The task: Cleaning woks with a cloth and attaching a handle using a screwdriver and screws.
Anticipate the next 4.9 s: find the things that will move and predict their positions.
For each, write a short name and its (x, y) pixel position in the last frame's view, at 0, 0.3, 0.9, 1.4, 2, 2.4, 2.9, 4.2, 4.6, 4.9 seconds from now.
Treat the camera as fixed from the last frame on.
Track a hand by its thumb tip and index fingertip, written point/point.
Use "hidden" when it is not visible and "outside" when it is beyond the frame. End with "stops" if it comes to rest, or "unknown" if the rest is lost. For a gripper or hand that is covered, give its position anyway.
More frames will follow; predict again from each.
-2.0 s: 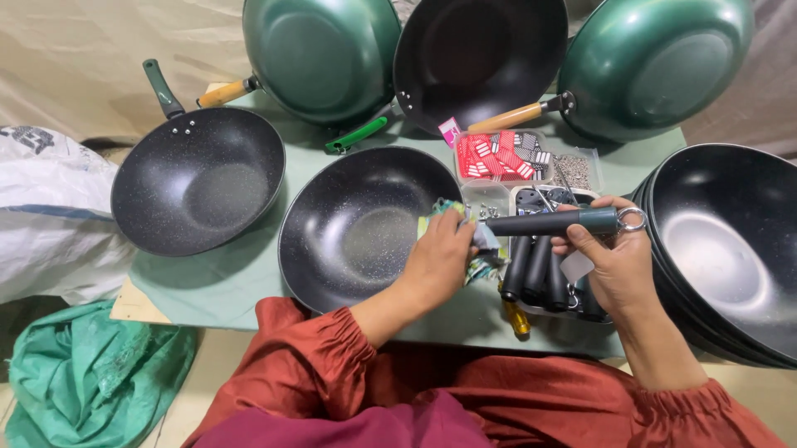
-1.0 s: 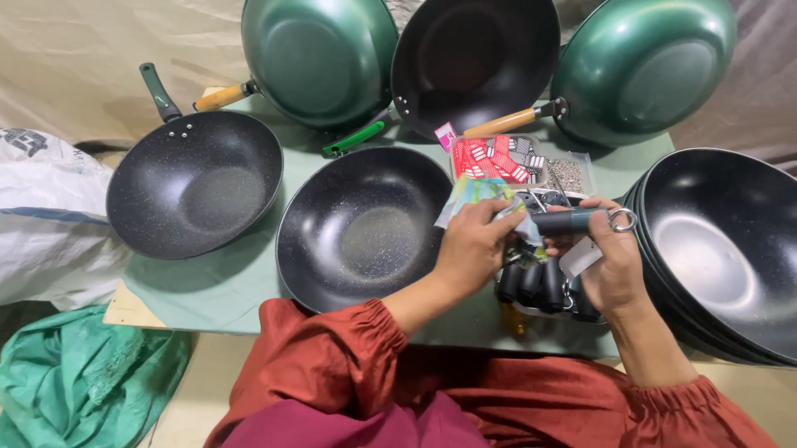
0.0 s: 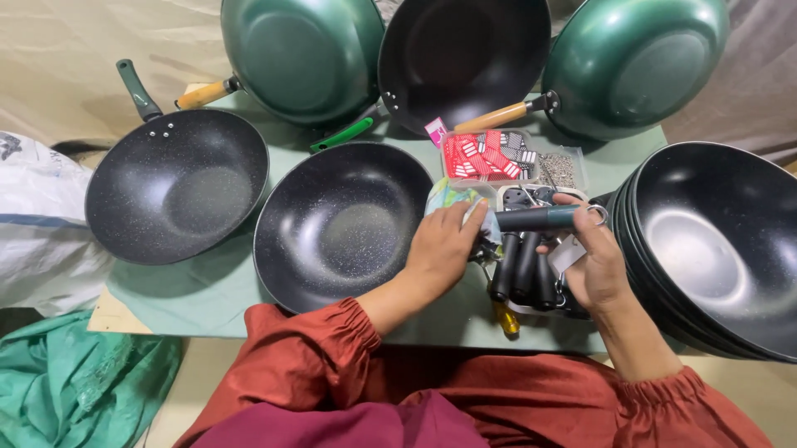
green wok with black and green handle: (346, 229) (346, 229) (349, 228) (346, 227) (345, 230) (346, 230) (350, 231) (357, 238) stops
multicolored cleaning cloth: (463, 212) (494, 209) (560, 209) (466, 221) (435, 245) (428, 236) (425, 266) (410, 174) (326, 181) (299, 206)
left hand: (468, 222)/(481, 203) (510, 225)/(529, 203) (560, 225)/(591, 201) (471, 221)/(477, 209) (425, 259)/(433, 241) (430, 253)/(424, 223) (423, 274)/(426, 264) (416, 180)/(420, 163) (332, 175)/(335, 168) (307, 192)/(305, 183)
right hand: (577, 207)/(552, 196) (631, 208)/(553, 194) (639, 209)/(551, 192) (553, 217)/(553, 197) (554, 218)/(555, 202) (556, 216)/(557, 201) (560, 216)/(562, 201) (570, 214)/(579, 200) stops

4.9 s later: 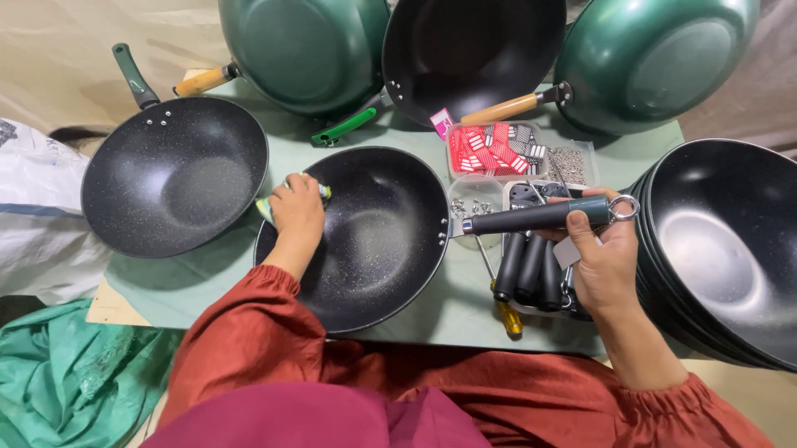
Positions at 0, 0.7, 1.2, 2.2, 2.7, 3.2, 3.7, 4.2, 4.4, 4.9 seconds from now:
multicolored cleaning cloth: (296, 199) (327, 297) (419, 258) (324, 277) (364, 241) (351, 280) (427, 245) (381, 209) (332, 211) (341, 263)
left hand: (305, 185)/(303, 176) (319, 282)/(317, 282) (400, 266)/(420, 247) (334, 266)/(335, 264) (363, 237)/(368, 231) (358, 271)/(360, 258) (424, 248)/(422, 242) (389, 213)/(392, 203) (345, 206)/(351, 202) (348, 261)/(343, 251)

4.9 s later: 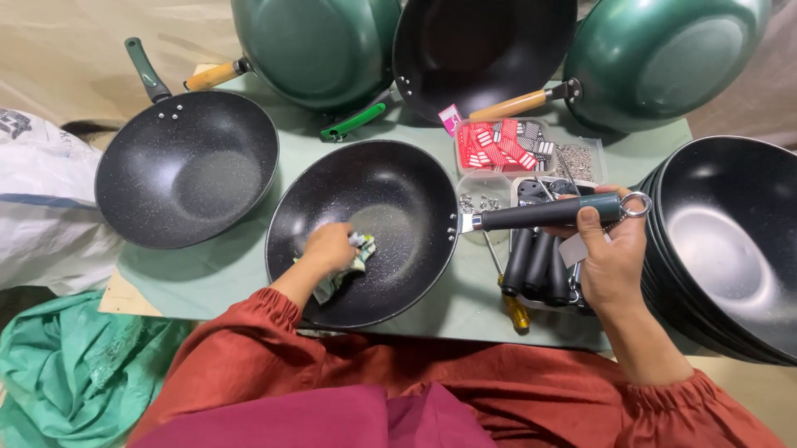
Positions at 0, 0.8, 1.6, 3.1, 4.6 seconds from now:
green wok with black and green handle: (362, 234) (365, 234) (365, 242) (415, 192) (411, 211)
multicolored cleaning cloth: (349, 259) (433, 273) (425, 210) (363, 174) (391, 200)
left hand: (356, 257)/(351, 246) (445, 287)/(422, 278) (411, 227)/(414, 199) (395, 193)/(373, 139) (425, 236)/(427, 198)
right hand: (587, 205)/(602, 190) (592, 203)/(608, 195) (555, 209)/(568, 178) (523, 169)/(531, 176) (520, 198)/(527, 206)

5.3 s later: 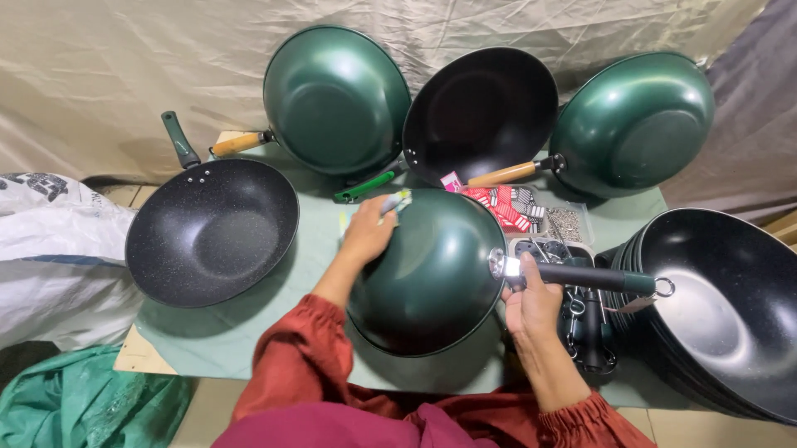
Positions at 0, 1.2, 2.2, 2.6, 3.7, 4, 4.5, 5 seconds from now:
multicolored cleaning cloth: (380, 208) (450, 207) (335, 248) (362, 296) (462, 205) (465, 199) (402, 184) (338, 233)
left hand: (395, 212)/(392, 196) (479, 246)/(484, 225) (341, 252)/(330, 253) (383, 313)/(353, 293) (480, 227)/(481, 217) (485, 220)/(487, 213) (401, 191)/(407, 193) (342, 239)/(338, 238)
right hand: (524, 257)/(531, 259) (519, 251)/(531, 255) (521, 246)/(536, 253) (523, 247)/(538, 256) (533, 248)/(532, 250) (533, 247)/(536, 247) stops

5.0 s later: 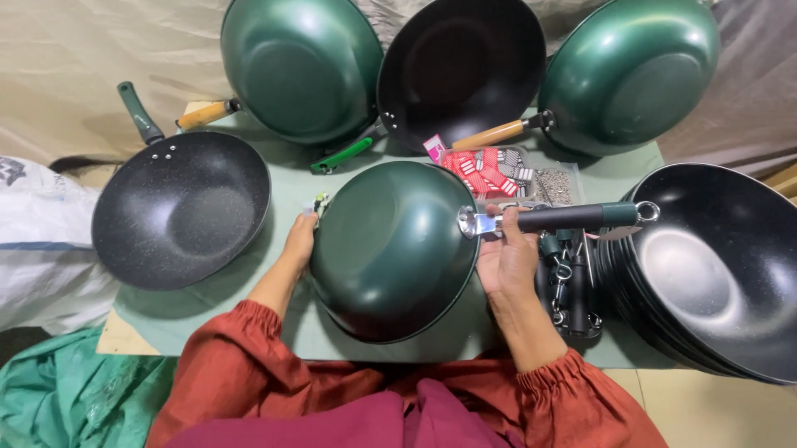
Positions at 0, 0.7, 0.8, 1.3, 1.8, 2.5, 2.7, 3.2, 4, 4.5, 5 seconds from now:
multicolored cleaning cloth: (316, 207) (329, 289) (350, 311) (411, 278) (394, 181) (368, 261) (398, 229) (362, 176) (394, 239) (412, 158) (335, 190)
left hand: (319, 213)/(318, 212) (343, 306)/(316, 299) (373, 333)/(335, 310) (447, 320)/(449, 288) (414, 200)/(414, 173) (400, 297)/(389, 257) (427, 271)/(429, 229) (379, 182)/(373, 165) (420, 281)/(424, 240) (430, 168)/(429, 158) (334, 197)/(329, 192)
right hand: (513, 209)/(519, 209) (517, 213)/(524, 215) (514, 214)/(523, 218) (513, 213)/(516, 216) (511, 212)/(517, 212) (506, 213)/(514, 216) (504, 211)/(514, 213) (498, 208)/(503, 216) (495, 207)/(513, 213) (491, 209)/(515, 211) (498, 208)/(515, 213)

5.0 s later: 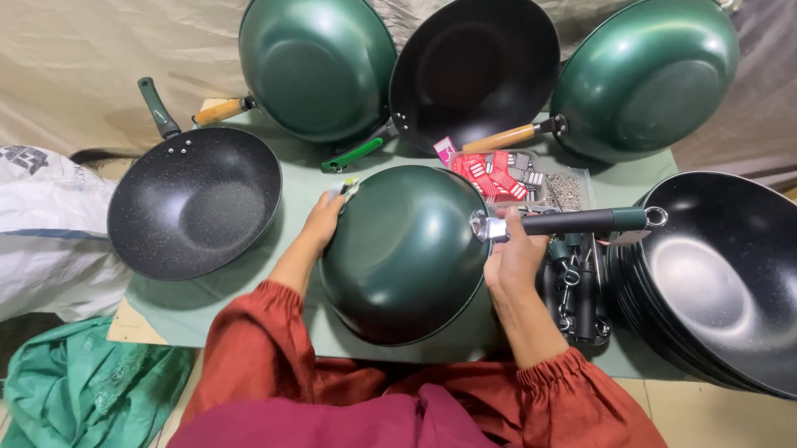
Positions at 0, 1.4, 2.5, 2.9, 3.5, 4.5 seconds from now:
multicolored cleaning cloth: (347, 189) (440, 197) (468, 219) (475, 216) (543, 222) (656, 205)
left hand: (346, 195)/(341, 190) (478, 241)/(476, 207) (466, 251)/(496, 213) (487, 227)/(502, 217) (530, 229)/(558, 190) (639, 215)/(669, 188)
right hand: (511, 211)/(527, 216) (553, 215)/(522, 215) (632, 236)/(586, 210) (626, 224)/(587, 207) (626, 221)/(587, 198) (611, 219)/(589, 200)

